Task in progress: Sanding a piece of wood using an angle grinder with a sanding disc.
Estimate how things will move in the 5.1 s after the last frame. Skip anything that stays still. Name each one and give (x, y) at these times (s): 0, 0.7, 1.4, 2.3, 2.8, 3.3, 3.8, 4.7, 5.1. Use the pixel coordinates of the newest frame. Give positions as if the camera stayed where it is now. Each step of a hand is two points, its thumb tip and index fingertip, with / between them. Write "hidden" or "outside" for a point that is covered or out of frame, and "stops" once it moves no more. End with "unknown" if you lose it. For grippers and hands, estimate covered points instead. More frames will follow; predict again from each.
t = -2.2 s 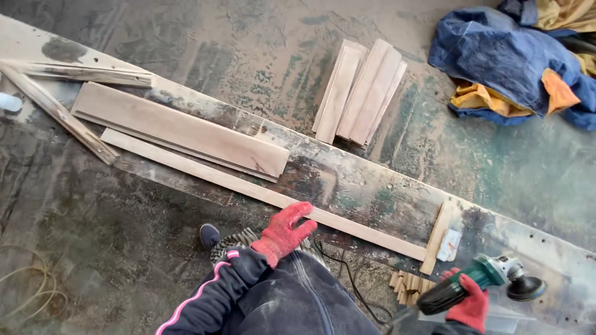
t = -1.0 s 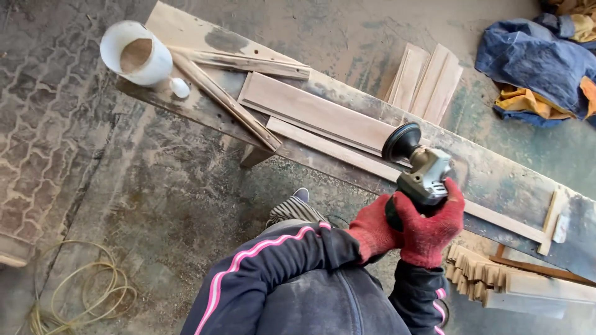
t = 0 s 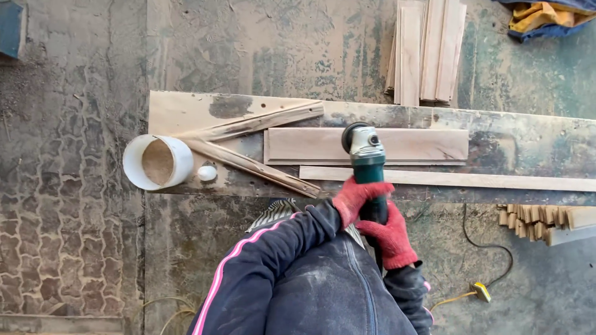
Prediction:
teal angle grinder with sanding disc: (369, 174) (368, 169) (330, 164) (349, 164) (362, 165) (335, 162) (301, 163) (379, 161) (344, 171)
left hand: (394, 191)/(381, 182) (387, 175)/(372, 170) (350, 167)/(338, 165) (366, 167)/(354, 163) (381, 170)/(368, 165) (355, 165)/(344, 161) (326, 162)/(316, 158) (398, 172)/(386, 164) (367, 179)/(356, 173)
right hand: (356, 228)/(373, 211) (349, 216)/(362, 204) (320, 217)/(332, 203) (340, 207)/(350, 201) (350, 207)/(360, 202) (330, 206)/(339, 198) (305, 205)/(316, 196) (366, 202)/(374, 203) (338, 214)/(348, 207)

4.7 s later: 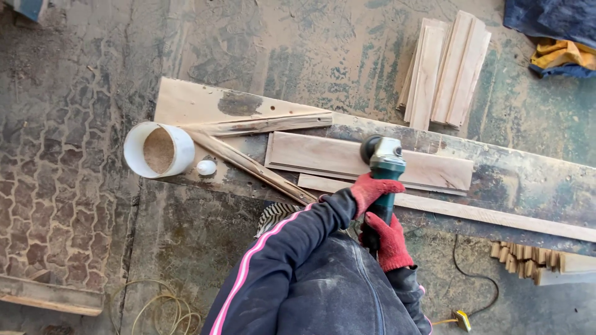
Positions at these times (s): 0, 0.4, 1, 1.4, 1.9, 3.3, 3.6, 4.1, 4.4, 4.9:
teal angle grinder with sanding disc: (385, 176) (349, 180) (360, 182) (359, 184) (353, 181) (312, 165) (302, 168) (304, 163) (330, 163) (345, 169)
left hand: (403, 189)/(391, 179) (371, 193)/(360, 184) (379, 198)/(369, 188) (381, 198)/(370, 188) (375, 195)/(365, 186) (332, 170)/(325, 166) (323, 171)/(316, 169) (325, 167)/(318, 164) (350, 169)/(342, 164) (365, 177)/(357, 170)
right hand: (366, 215)/(373, 216) (337, 222)/(347, 216) (343, 226)/(352, 223) (343, 222)/(352, 220) (336, 217)/(348, 211) (297, 203)/(312, 195) (294, 208)/(308, 198) (293, 202)/(308, 193) (317, 201)/(331, 195) (325, 205)/(339, 202)

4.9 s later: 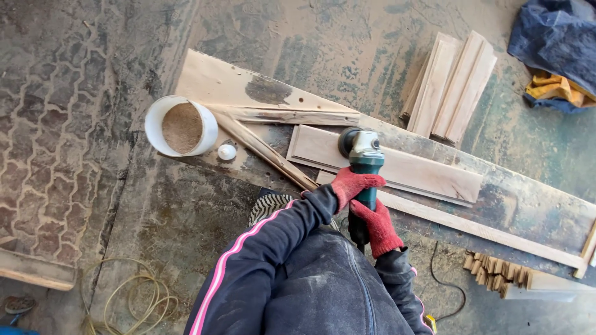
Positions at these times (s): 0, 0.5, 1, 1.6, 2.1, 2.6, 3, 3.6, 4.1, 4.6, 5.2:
teal angle grinder with sanding disc: (365, 171) (334, 165) (365, 174) (347, 173) (329, 173) (368, 168) (325, 157) (395, 176) (369, 169) (342, 162) (350, 168)
left hand: (383, 182)/(373, 174) (356, 173)/(346, 166) (384, 185)/(374, 178) (364, 183)/(355, 175) (348, 178)/(339, 174) (387, 178)/(375, 169) (346, 160)/(332, 158) (412, 187)/(398, 178) (389, 180)/(376, 172) (359, 171)/(348, 164) (371, 178)/(359, 171)
right hand: (343, 204)/(354, 203) (320, 201)/(332, 196) (344, 208)/(355, 207) (332, 210)/(342, 204) (319, 212)/(331, 202) (350, 200)/(360, 199) (314, 195)/(327, 190) (375, 206)/(382, 210) (353, 200)/(362, 202) (323, 195)/(334, 195) (331, 203)/(343, 202)

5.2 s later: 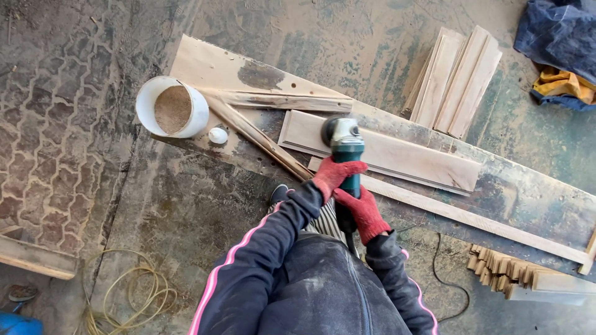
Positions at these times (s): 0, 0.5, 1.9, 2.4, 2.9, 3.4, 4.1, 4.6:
teal angle grinder with sanding disc: (347, 158) (339, 151) (313, 150) (400, 175) (339, 166) (351, 168) (360, 171) (415, 193)
left hand: (368, 168)/(357, 162) (360, 159)/(347, 154) (333, 155)/(321, 151) (414, 187)/(401, 178) (359, 175)/(346, 169) (367, 177)/(356, 169) (386, 179)/(370, 173) (427, 207)/(414, 196)
right hand: (327, 193)/(340, 193) (321, 185)/(334, 184) (300, 188)/(313, 184) (374, 200)/(380, 203) (323, 203)/(334, 198) (335, 205)/(345, 201) (345, 207)/(355, 203) (382, 218)/(388, 219)

